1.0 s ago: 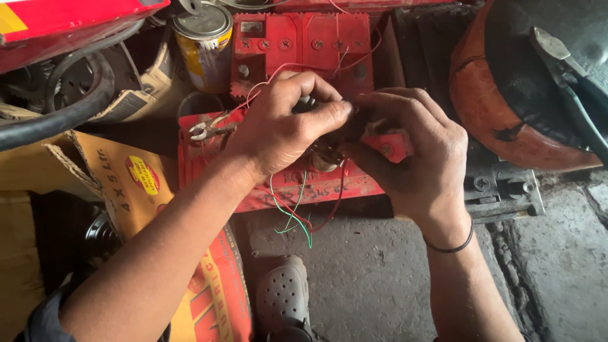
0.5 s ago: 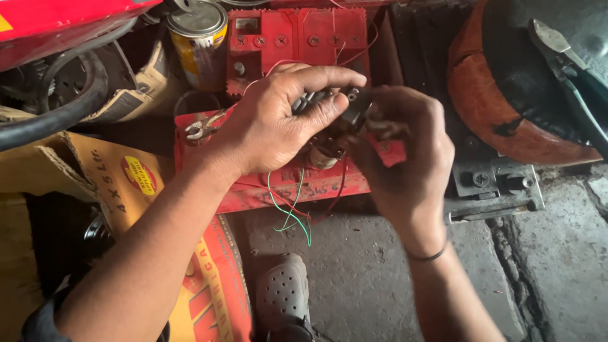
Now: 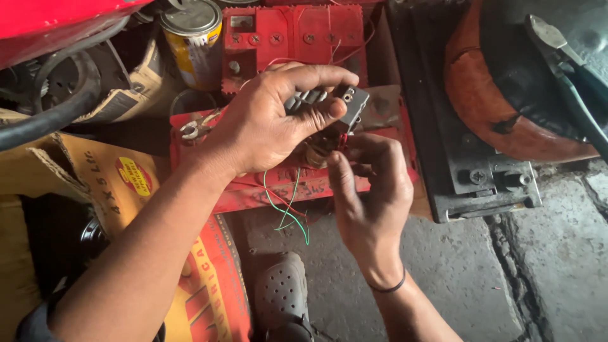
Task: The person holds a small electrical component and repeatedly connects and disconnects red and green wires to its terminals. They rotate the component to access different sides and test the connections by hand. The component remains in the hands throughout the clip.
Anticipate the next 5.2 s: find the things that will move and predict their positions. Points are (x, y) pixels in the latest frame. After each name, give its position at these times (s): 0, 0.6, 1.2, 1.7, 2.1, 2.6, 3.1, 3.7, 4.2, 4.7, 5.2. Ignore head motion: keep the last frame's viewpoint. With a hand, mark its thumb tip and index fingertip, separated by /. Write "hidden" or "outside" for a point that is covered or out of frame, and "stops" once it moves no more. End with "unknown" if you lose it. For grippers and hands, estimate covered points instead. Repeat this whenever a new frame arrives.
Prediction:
twin-motor pump with red and green wires: (316, 128) (316, 128) (316, 128) (319, 132) (338, 141) (332, 162) (333, 166) (340, 156) (339, 152) (291, 129) (265, 126)
small black plastic switch cover: hidden hidden hidden (363, 92) (395, 92) (395, 102) (396, 104) (417, 94) (439, 100) (370, 158) (359, 155)
left hand: (346, 110)/(351, 79) (343, 114)/(351, 87) (340, 109)/(352, 88) (306, 134)/(314, 85) (357, 143)/(340, 100) (362, 147)/(337, 116) (364, 153)/(339, 123) (365, 163)/(350, 116) (362, 157)/(347, 111) (310, 106)/(281, 67) (282, 98)/(253, 53)
right hand: (333, 154)/(353, 138) (337, 158)/(338, 149) (341, 129)/(368, 98) (374, 105)/(374, 88) (417, 95)/(403, 79) (423, 101)/(399, 89) (420, 104)/(401, 91) (449, 97)/(423, 85) (467, 104)/(445, 92) (356, 168)/(373, 154) (257, 123)/(260, 99)

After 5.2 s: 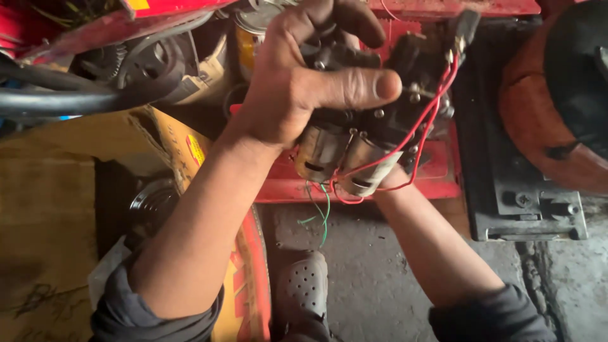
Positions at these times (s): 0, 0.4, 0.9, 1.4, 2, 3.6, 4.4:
twin-motor pump with red and green wires: (366, 114) (348, 104) (351, 100) (362, 109) (321, 73) (132, 262) (329, 224)
small rusty metal pliers: hidden hidden hidden hidden hidden (384, 145) (431, 133)
left hand: (391, 90)/(368, 50) (374, 74)/(350, 35) (367, 66)/(346, 28) (363, 69)/(349, 40) outside outside (261, 249)/(235, 125)
right hand: (325, 118)/(330, 97) (351, 80)/(315, 73) (353, 77)/(317, 72) (339, 122)/(327, 111) (346, 264)/(323, 257) (423, 90)/(403, 118) (403, 181)/(414, 138)

